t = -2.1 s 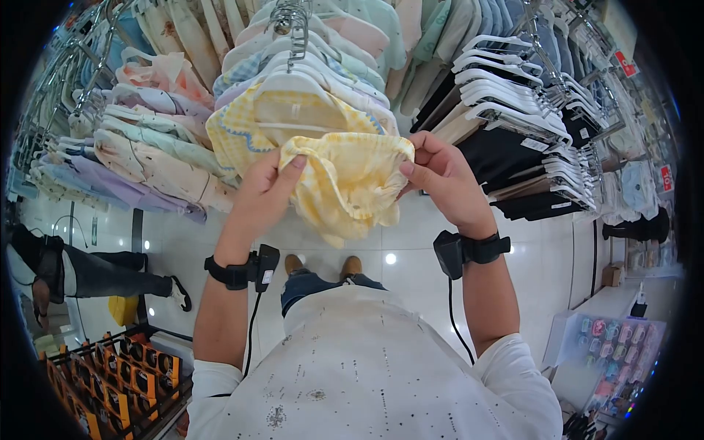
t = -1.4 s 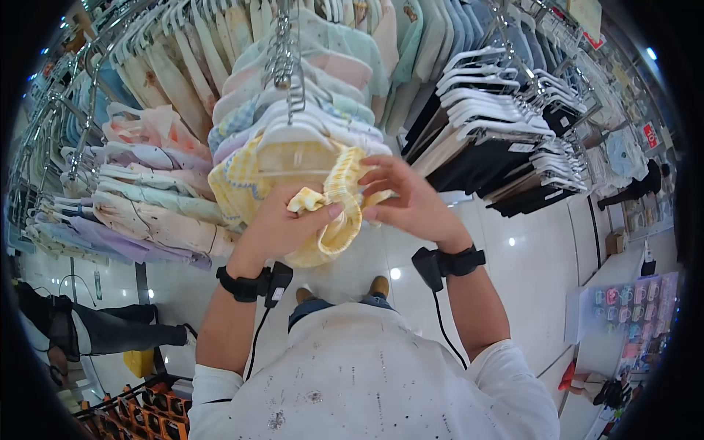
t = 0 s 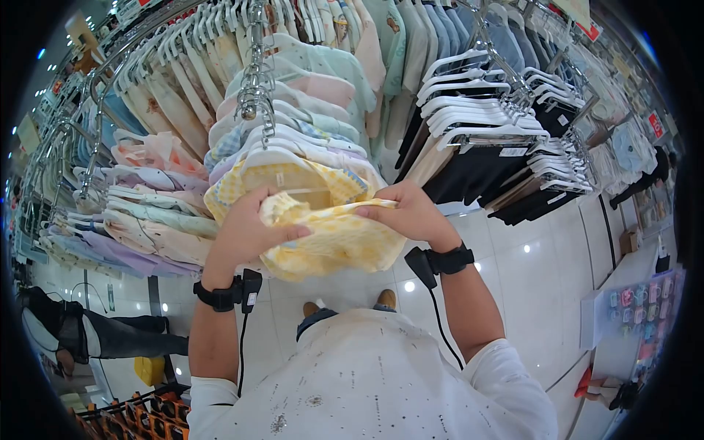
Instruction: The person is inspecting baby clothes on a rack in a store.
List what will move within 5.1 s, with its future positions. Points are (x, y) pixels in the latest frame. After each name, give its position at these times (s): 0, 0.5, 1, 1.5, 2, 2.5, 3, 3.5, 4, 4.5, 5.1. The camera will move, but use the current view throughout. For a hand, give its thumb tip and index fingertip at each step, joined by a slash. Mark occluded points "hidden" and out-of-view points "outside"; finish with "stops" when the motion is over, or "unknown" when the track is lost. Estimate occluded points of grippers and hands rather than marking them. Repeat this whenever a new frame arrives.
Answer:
yellow gingham pajama pants: (332, 236) (307, 219) (282, 211) (271, 203) (268, 206) (281, 212) (303, 229) (350, 240) (381, 244) (450, 250) (390, 244)
left hand: (287, 211)/(283, 194) (228, 177)/(245, 173) (156, 170)/(190, 146) (124, 173)/(149, 146) unknown
right hand: (358, 216)/(365, 217) (381, 236)/(391, 221) (401, 231)/(405, 228) (397, 245)/(400, 240) (423, 235)/(429, 233) (425, 227)/(429, 236) (426, 219)/(426, 228) (453, 226)/(448, 232) (468, 219)/(462, 231) (463, 226)/(450, 233) (458, 261)/(462, 269)

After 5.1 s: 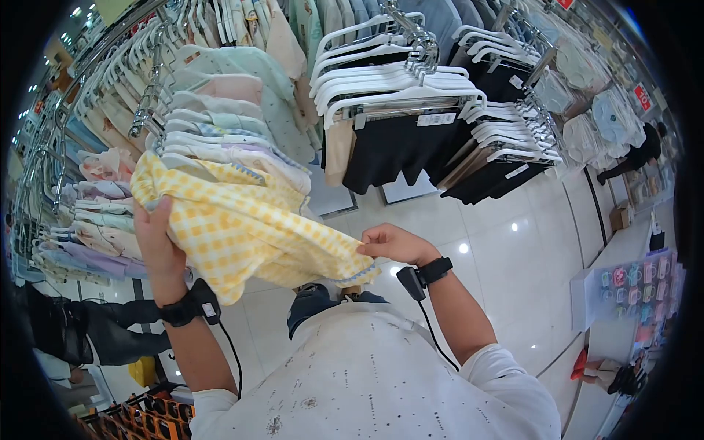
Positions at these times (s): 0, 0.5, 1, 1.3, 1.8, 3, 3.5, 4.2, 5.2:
yellow gingham pajama pants: (248, 233) (250, 231) (255, 225) (257, 224) (246, 225) (236, 211) (236, 229) (233, 259) (377, 139)
left hand: (164, 198)/(156, 171) (160, 202)/(152, 179) (169, 195)/(161, 170) (179, 194)/(168, 168) (174, 184)/(186, 168) (193, 220)/(191, 201) (179, 222)/(176, 217) (185, 237)/(188, 225) (258, 233)/(265, 222)
right hand: (358, 250)/(368, 259) (370, 232)/(379, 245) (374, 232)/(383, 242) (380, 230)/(387, 242) (406, 218)/(402, 224) (214, 211)/(211, 201) (211, 219)/(203, 206) (212, 253)/(199, 226) (477, 44)/(468, 24)

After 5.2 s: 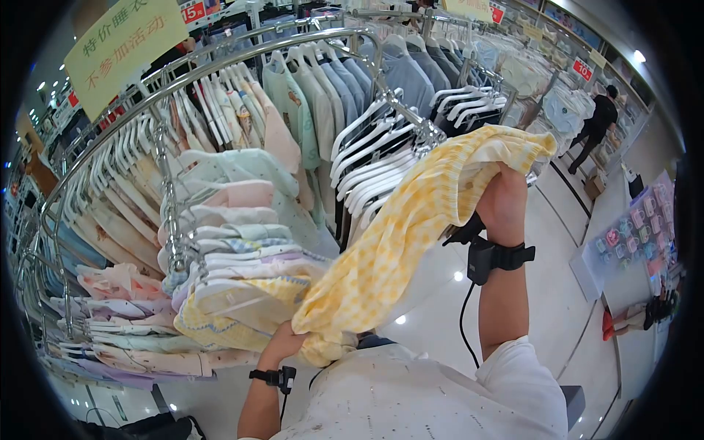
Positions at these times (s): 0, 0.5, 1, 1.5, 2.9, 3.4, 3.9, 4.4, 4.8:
yellow gingham pajama pants: (407, 225) (390, 130) (369, 151) stops
yellow gingham pajama top with blue trim: (242, 316) (242, 316) (242, 316) (245, 310) (275, 338) (285, 327) (342, 321) (367, 330) (366, 325)
left hand: (315, 331)/(317, 319) (341, 183)/(326, 161) (322, 283)/(322, 283) (223, 329)/(215, 328) (222, 351)/(220, 347) (238, 341)/(242, 336) (278, 337)/(277, 327) (309, 351)/(310, 346) (292, 345)/(290, 341)
right hand: (500, 154)/(488, 133) (497, 120)/(497, 119) (420, 253)/(424, 255) (300, 301)/(306, 300) (330, 313)/(331, 313) (344, 311)/(345, 296) (412, 307)/(414, 295) (435, 298)/(429, 281) (439, 290)/(441, 286)

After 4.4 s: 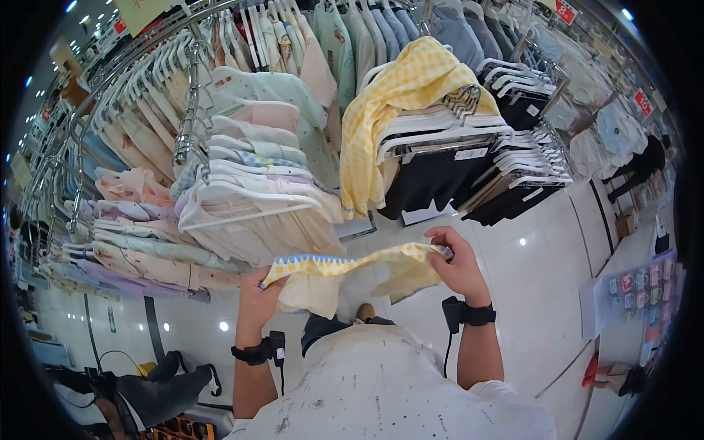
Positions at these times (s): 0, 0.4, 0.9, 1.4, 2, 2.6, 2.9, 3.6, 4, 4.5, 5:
yellow gingham pajama top with blue trim: (352, 273) (362, 272) (380, 284) (387, 289) (392, 293) (386, 289) (399, 289) (319, 252) (259, 261) (236, 303) (207, 307)
left hand: (286, 276)/(289, 272) (270, 265)/(270, 260) (280, 278)/(280, 271) (272, 276)/(283, 273) (268, 278)/(281, 282) (305, 270)/(314, 273) (379, 259)/(385, 270) (272, 216)/(282, 192) (193, 211)/(210, 185) (172, 240)/(176, 250) (135, 240)/(143, 238)
right hand: (431, 260)/(430, 239) (438, 252)/(442, 248) (450, 247)/(454, 245) (460, 250)/(462, 250) (465, 252)/(465, 250) (440, 256)/(440, 254) (378, 309)/(382, 291) (356, 281)/(356, 273) (317, 278)/(326, 282) (353, 284)/(371, 278) (358, 292)/(373, 294)

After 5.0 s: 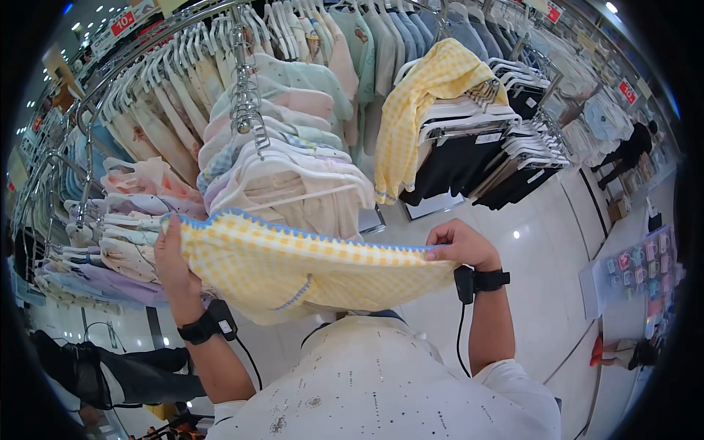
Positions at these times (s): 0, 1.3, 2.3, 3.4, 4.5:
yellow gingham pajama top with blue trim: (308, 269) (294, 267) (301, 263) (304, 264) (349, 277)
left hand: (175, 220)/(185, 219) (126, 249)/(137, 238) (134, 245)/(146, 234) (144, 239)/(157, 229) (328, 283)/(326, 269)
right hand: (426, 253)/(435, 256) (451, 224)/(449, 230) (468, 222)/(467, 231) (463, 226)/(462, 238) (362, 264)/(363, 266)

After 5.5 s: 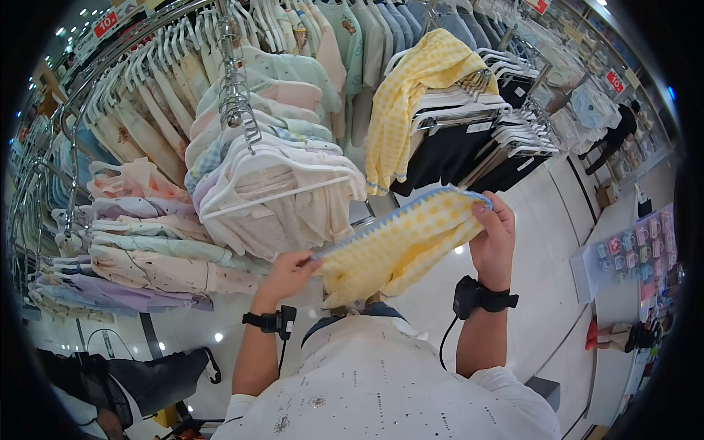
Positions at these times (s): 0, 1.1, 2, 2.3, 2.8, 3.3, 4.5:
yellow gingham pajama top with blue trim: (398, 244) (392, 238) (373, 243) (366, 240) (362, 271) (368, 263) (385, 254)
left hand: (320, 262)/(316, 265) (340, 285)/(337, 279) (262, 237)/(290, 225) (261, 233)/(292, 221) (341, 246)/(361, 244) (311, 262)/(311, 253) (278, 265)/(275, 263)
right hand: (478, 204)/(472, 204) (433, 200)/(430, 194) (462, 198)/(457, 197) (448, 203)/(442, 204) (364, 274)/(355, 247) (404, 239)/(400, 228) (442, 218)/(438, 209)

